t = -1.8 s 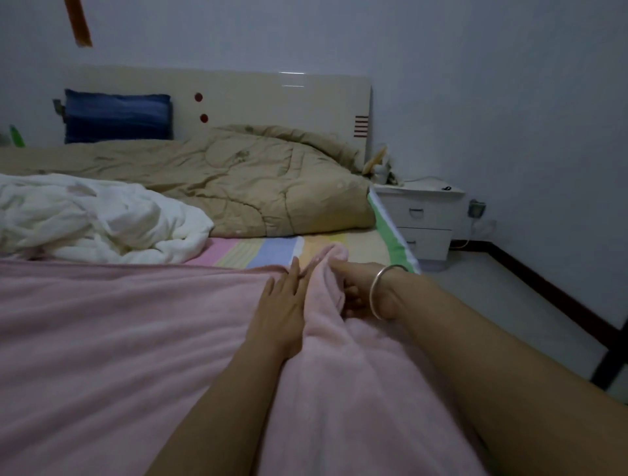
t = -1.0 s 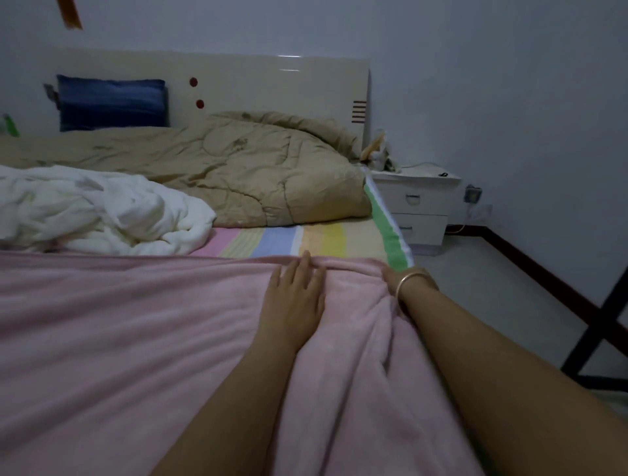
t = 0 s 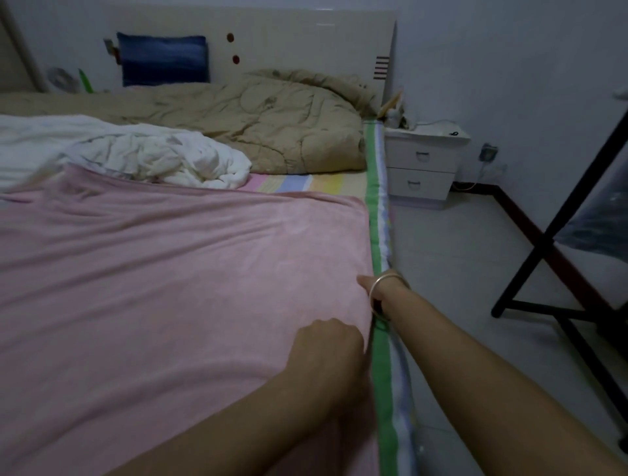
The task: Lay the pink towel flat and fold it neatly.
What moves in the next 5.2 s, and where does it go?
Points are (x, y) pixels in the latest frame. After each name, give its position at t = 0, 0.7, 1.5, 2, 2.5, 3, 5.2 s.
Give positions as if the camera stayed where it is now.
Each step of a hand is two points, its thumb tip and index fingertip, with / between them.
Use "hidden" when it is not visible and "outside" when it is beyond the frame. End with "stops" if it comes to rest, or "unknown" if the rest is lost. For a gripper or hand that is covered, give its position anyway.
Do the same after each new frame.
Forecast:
pink towel: (167, 299) outside outside outside outside (49, 364) (85, 221)
left hand: (357, 356)/(341, 357) outside unknown
right hand: (355, 274)/(372, 277) (306, 450)/outside outside outside unknown

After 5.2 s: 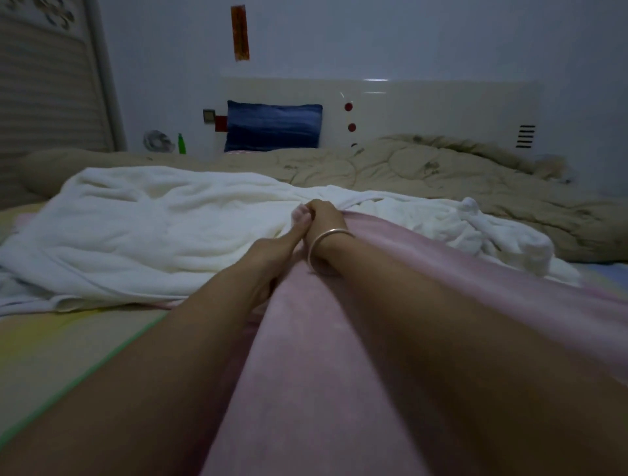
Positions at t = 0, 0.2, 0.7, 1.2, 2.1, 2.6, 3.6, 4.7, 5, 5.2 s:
pink towel: (339, 358) (348, 360) (374, 387) (438, 400) hidden hidden hidden hidden hidden hidden
left hand: (312, 210)/(306, 252) (322, 271)/(312, 253) (326, 269)/(336, 253) (302, 291)/(315, 287) outside unknown
right hand: (307, 218)/(304, 215) (315, 233)/(299, 217) (347, 268)/(330, 251) (482, 295)/(476, 288) outside unknown

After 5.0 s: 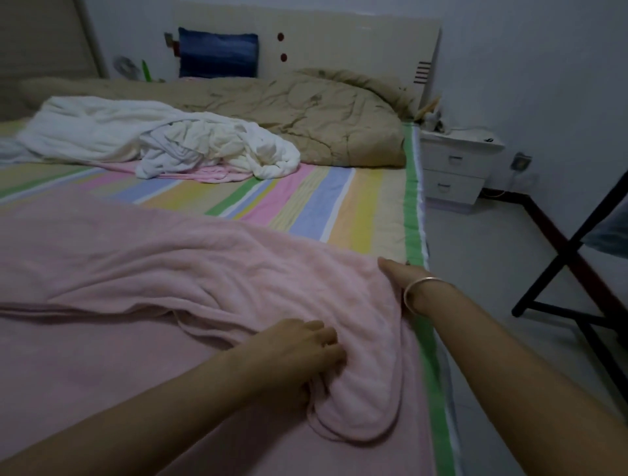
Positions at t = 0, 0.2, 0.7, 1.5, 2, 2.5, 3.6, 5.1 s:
pink towel: (201, 319) (193, 326) (180, 356) (167, 368) (154, 384) (124, 367) outside (137, 265)
left hand: (308, 384)/(338, 359) (324, 380)/(365, 357) (308, 414)/(333, 365) (160, 348)/(167, 338) (142, 379)/(172, 350) (73, 353)/(93, 305) outside (29, 208)/(13, 221)
right hand: (372, 253)/(391, 266) (387, 253)/(394, 249) (400, 299)/(409, 310) (417, 363)/(427, 359) (414, 368)/(418, 328) (167, 372)/(157, 350) outside (142, 242)/(158, 236)

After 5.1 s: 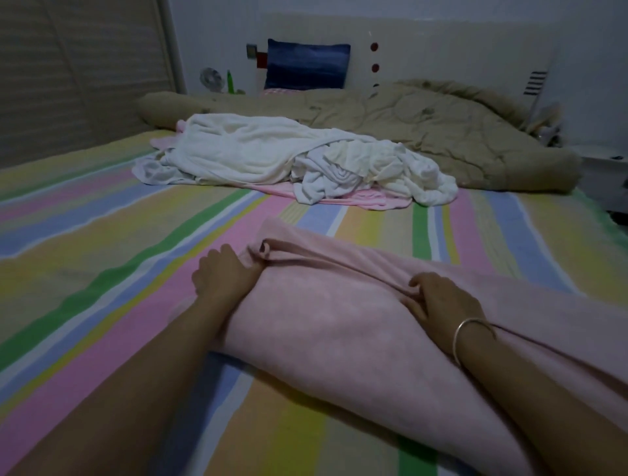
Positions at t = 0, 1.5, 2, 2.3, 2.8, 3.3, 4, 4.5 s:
pink towel: (402, 324) (504, 397) (521, 372) (524, 374) (501, 358) (581, 401) (544, 392) (419, 350)
left hand: (263, 249)/(232, 261) outside outside/(610, 354) (621, 381)/(588, 367) (555, 351)/(534, 346) outside outside (399, 302)/(408, 316)
right hand: (403, 296)/(412, 287) outside outside outside outside outside outside (459, 347)/(460, 323)

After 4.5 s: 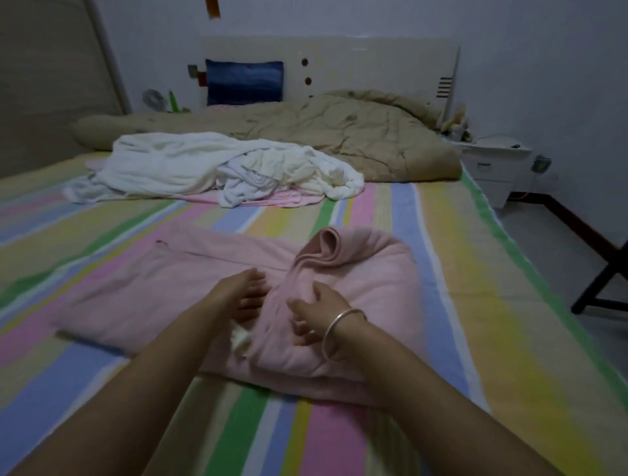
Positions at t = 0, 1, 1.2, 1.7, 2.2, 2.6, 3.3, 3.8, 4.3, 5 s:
pink towel: (270, 304) (248, 305) (252, 307) (296, 297) (345, 287) (336, 302) (354, 302) (343, 307) (215, 331) (221, 339)
left hand: (261, 272)/(268, 282) (201, 269)/(195, 270) (126, 305)/(103, 303) unknown
right hand: (278, 293)/(304, 282) (269, 317)/(288, 294) (257, 304)/(274, 281) unknown

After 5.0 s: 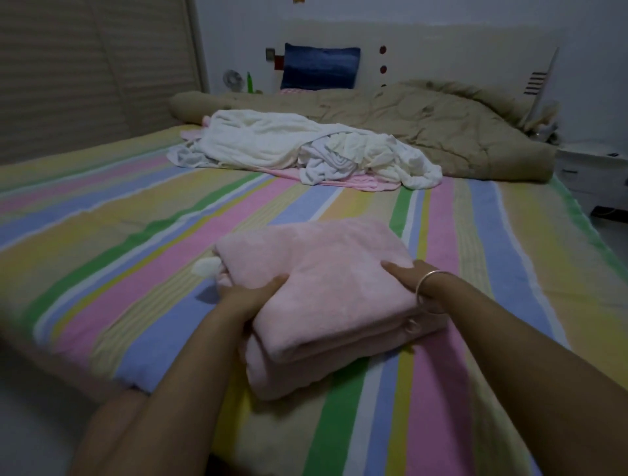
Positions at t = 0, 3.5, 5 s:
pink towel: (324, 294) outside outside
left hand: (287, 269)/(235, 272) outside outside
right hand: (378, 260)/(414, 264) outside outside

